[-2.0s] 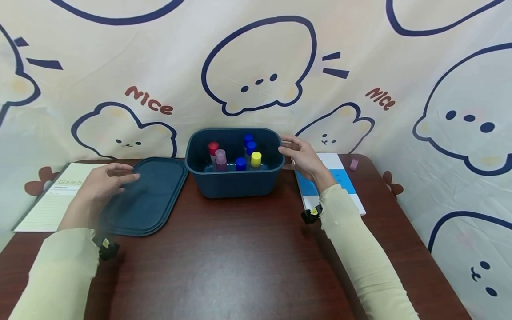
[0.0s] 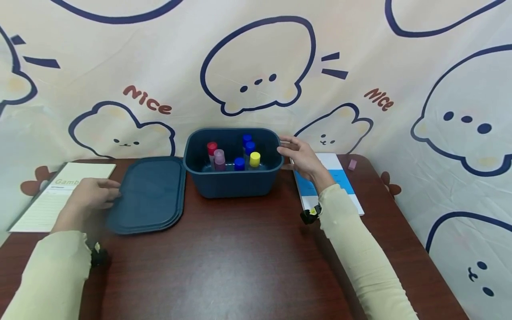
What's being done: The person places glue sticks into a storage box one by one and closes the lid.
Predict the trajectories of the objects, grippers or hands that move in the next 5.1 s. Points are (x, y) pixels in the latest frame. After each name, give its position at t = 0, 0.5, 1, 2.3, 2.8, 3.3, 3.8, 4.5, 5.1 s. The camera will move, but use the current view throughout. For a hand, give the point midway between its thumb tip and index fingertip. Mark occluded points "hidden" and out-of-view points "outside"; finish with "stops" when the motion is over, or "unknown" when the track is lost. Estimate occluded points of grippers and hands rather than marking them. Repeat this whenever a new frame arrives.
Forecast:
dark teal plastic box lid: (149, 194) (149, 189) (147, 182) (146, 139) (158, 131) (163, 129) (166, 131) (166, 137) (177, 133)
left hand: (112, 190) (110, 184) (106, 178) (106, 146) (115, 138) (121, 135) (120, 132) (112, 110) (120, 111)
right hand: (273, 142) (273, 142) (280, 134) (229, 140) (213, 145) (208, 146) (208, 145) (213, 148) (224, 144)

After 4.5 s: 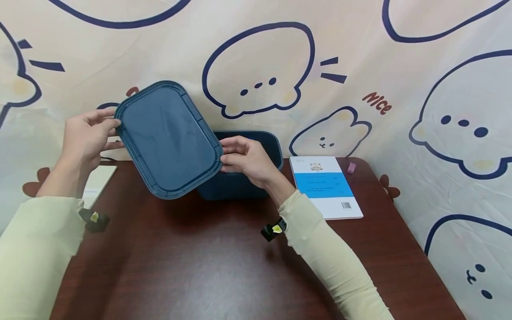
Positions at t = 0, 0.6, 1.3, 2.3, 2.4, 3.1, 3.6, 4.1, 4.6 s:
dark teal plastic box lid: (168, 140) (178, 136) (193, 103) (212, 97) (214, 96) (220, 110) (226, 120) (230, 131) (236, 142)
left hand: (115, 113) (122, 114) (134, 92) (153, 89) (154, 87) (159, 94) (167, 110) (174, 124) (182, 136)
right hand: (214, 150) (225, 147) (250, 123) (274, 116) (275, 116) (278, 122) (281, 129) (278, 141) (279, 150)

